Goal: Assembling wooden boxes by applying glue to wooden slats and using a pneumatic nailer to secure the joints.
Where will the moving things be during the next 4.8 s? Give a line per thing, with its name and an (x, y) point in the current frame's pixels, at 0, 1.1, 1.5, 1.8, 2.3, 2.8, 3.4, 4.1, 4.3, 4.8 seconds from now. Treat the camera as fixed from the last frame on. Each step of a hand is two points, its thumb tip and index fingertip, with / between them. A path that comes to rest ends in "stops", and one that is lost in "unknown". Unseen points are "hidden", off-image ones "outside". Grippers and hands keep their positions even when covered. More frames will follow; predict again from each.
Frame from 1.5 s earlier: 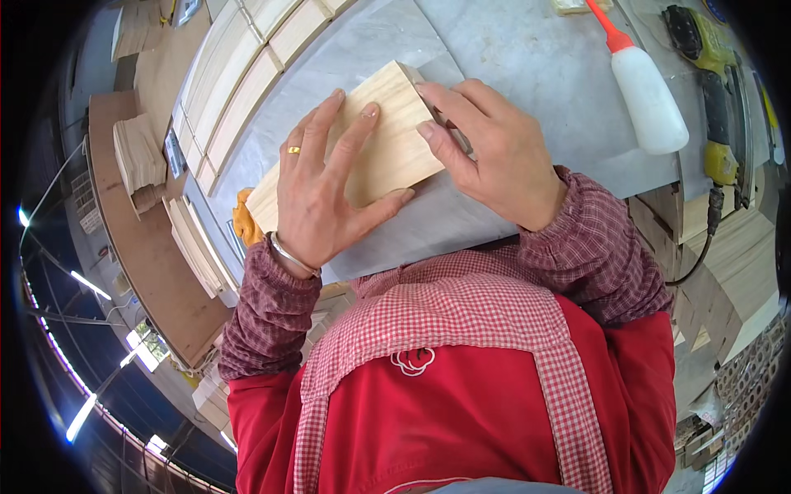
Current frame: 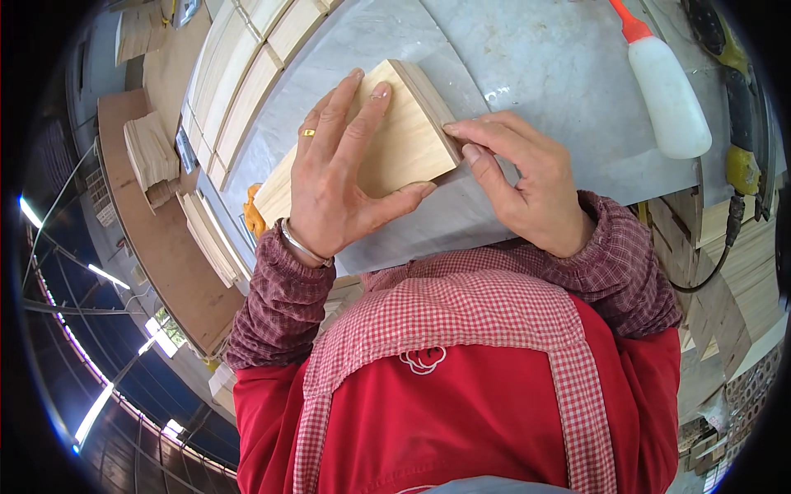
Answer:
wooden box: (377, 142) (383, 141) (375, 141) (367, 145) (346, 157) stops
yellow-green pneumatic nailer: (737, 89) (737, 89) (737, 89) (737, 89) (737, 89) hidden (271, 153) (308, 110) (305, 104) (322, 94)
left hand: (423, 185)/(396, 90) (425, 179)/(396, 87) (424, 178)/(394, 89) (431, 180)/(400, 88) (434, 163)/(403, 79) (449, 139)/(409, 73) (455, 135)/(413, 69) stops
right hand: (477, 154)/(454, 131) (474, 160)/(456, 135) (462, 148)/(445, 117) (439, 139)/(428, 107) unknown

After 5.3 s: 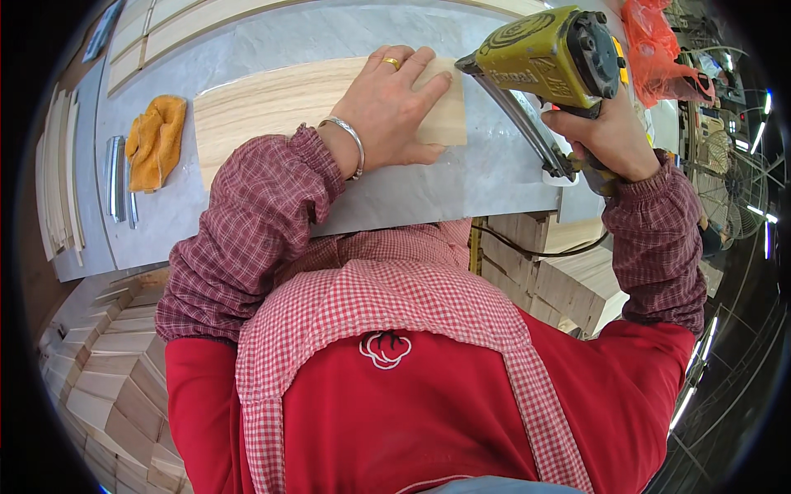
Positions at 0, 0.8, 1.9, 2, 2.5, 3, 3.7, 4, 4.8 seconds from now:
wooden box: (324, 109) (324, 107) (345, 104) (339, 106) (316, 118) (405, 96) (427, 104) (430, 121) (453, 160)
yellow-green pneumatic nailer: (559, 80) (564, 133) (551, 190) (550, 186) (532, 198) (545, 180) (538, 182) (545, 171) (547, 180)
left hand: (431, 136)/(444, 79) (431, 134)/(446, 76) (313, 148)/(320, 63) (282, 148)/(291, 71) (286, 168)/(273, 80) (372, 141)/(387, 59) (408, 143)/(421, 73) (402, 146)/(415, 91) (422, 183)/(440, 132)
right hand: (549, 118)/(547, 91) (558, 174)/(559, 132) (547, 218)/(545, 196) (547, 214)/(546, 195) (535, 219)/(537, 199) (530, 223)/(531, 194) (530, 216)/(526, 196) (539, 203)/(541, 186) (549, 200)/(552, 169)

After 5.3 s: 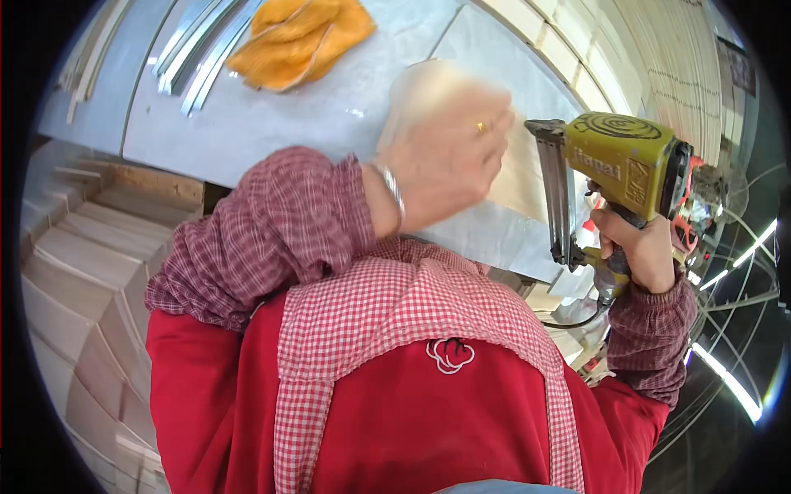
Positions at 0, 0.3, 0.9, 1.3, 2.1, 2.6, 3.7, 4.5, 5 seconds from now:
wooden box: (494, 154) (485, 141) (491, 168) (485, 160) (487, 152) (479, 142) (518, 168) (646, 78) hidden
yellow-green pneumatic nailer: (618, 179) (615, 186) (581, 180) (567, 163) (561, 202) (548, 217) (624, 275) hidden hidden
left hand: (468, 174)/(495, 141) (482, 193)/(498, 174) (488, 223)/(506, 205) (492, 222)/(507, 205) (488, 232)/(495, 221) (474, 238)/(487, 232) (462, 188)/(523, 132) (733, 357)/(672, 113) unknown
right hand: (598, 218)/(600, 200) (612, 212)/(614, 194) (596, 199)/(600, 195) (585, 218)/(588, 153) (588, 224)/(568, 199) (586, 243)/(572, 223) (592, 274)/(605, 275) (593, 254)/(621, 176) (579, 278)/(566, 276)

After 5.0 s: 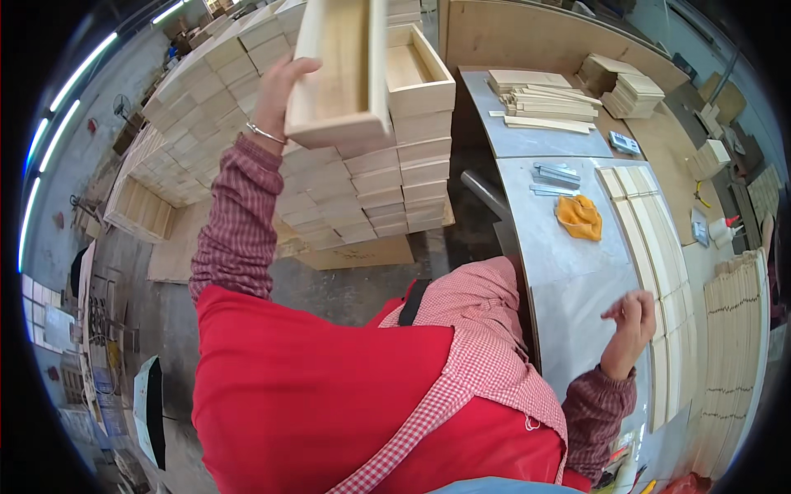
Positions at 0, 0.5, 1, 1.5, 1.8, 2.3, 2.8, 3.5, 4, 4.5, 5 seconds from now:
wooden box: (342, 64) (348, 79) (358, 67) hidden hidden hidden hidden hidden hidden hidden hidden
grooved foldable wooden frame slat: (653, 278) (653, 278) (653, 278) (653, 278) (644, 298) (651, 296) (636, 303) (589, 352) (594, 340) (595, 342) (592, 349)
left hand: (309, 66)/(313, 60) (327, 76)/(329, 80) (302, 40)/(300, 24) (641, 252)/(647, 242) (647, 265)/(653, 253) (654, 267)/(652, 256) (618, 174)/(614, 182) (580, 205)/(576, 207) (584, 280)/(591, 266) (590, 279)/(615, 265) (588, 289)/(619, 275)
right hand: (628, 294)/(623, 294) (606, 348)/(606, 345) (598, 347)/(598, 344) (623, 402)/(627, 398) (647, 399)/(650, 396) (677, 365)/(669, 364) (664, 401)/(660, 400) (614, 431)/(623, 432) (620, 376)/(645, 350) (604, 358)/(629, 334) (597, 354)/(624, 331)

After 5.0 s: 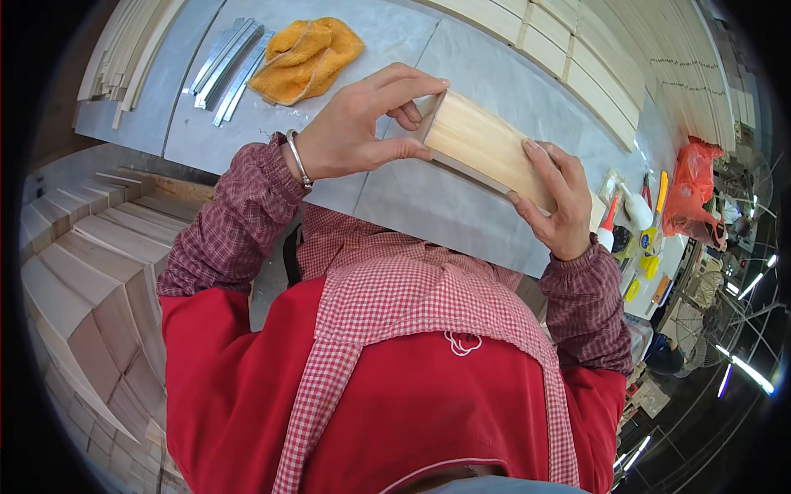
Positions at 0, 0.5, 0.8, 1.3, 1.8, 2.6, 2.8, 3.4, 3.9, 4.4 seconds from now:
yellow-green pneumatic nailer: (625, 247) (625, 247) (625, 247) (625, 247) (625, 247) (614, 250) (616, 242) (672, 210) (591, 124) (584, 126)
grooved foldable wooden frame slat: (492, 151) (492, 152) (491, 150) (491, 150) (489, 149) (523, 172) (526, 173) (506, 160) (499, 154) (493, 156)
left hand: (423, 149)/(450, 91) (427, 157)/(456, 89) (425, 161)/(457, 91) (429, 157)/(457, 95) (434, 148)/(442, 102) (421, 106)/(411, 104) (420, 108)/(410, 106) (433, 112)/(427, 115) (444, 115)/(436, 121) (441, 117)/(435, 118)
right hand: (509, 195)/(525, 146) (510, 196)/(526, 147) (511, 196)/(527, 147) (511, 196)/(527, 147) (508, 193)/(524, 143) (601, 270)/(619, 263) (595, 260)/(614, 256) (648, 257)/(651, 241) (576, 206)/(581, 190) (575, 209)/(577, 169)

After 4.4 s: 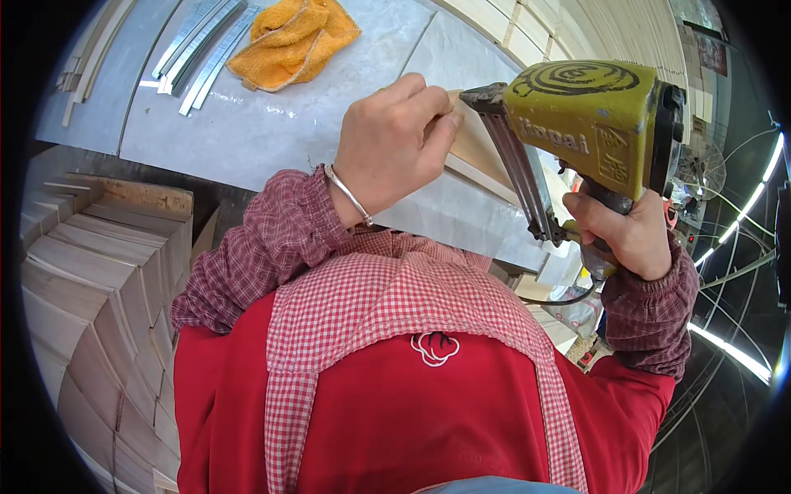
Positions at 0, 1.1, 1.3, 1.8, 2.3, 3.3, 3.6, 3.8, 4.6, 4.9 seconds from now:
yellow-green pneumatic nailer: (587, 138) (576, 190) (629, 214) (609, 235) (590, 228) (578, 232) (578, 232) (578, 232) hidden hidden
grooved foldable wooden frame slat: (482, 151) (476, 138) (489, 139) (497, 129) (497, 127) (477, 132) stops
white glue bottle with red nozzle: (565, 225) (565, 225) (565, 225) (565, 225) (565, 225) (564, 228) (616, 257) (621, 237) (544, 145) (549, 135)
left hand: (445, 113)/(439, 114) (444, 110)/(440, 104) (451, 84)/(443, 79) (449, 29)/(437, 34) (459, 25)/(447, 27) (385, 84)/(377, 69) (335, 105)/(343, 83) (334, 116)/(355, 95) (341, 128)/(360, 114) (344, 128)/(360, 115)
right hand: (573, 208)/(574, 172) (569, 244)/(574, 238) (601, 254)/(603, 250) (592, 252)/(595, 249) (574, 240)/(584, 240) (542, 233)/(560, 229) (616, 264)/(625, 260) (627, 241)/(633, 233) (566, 134)/(557, 120) (569, 127)/(563, 114)

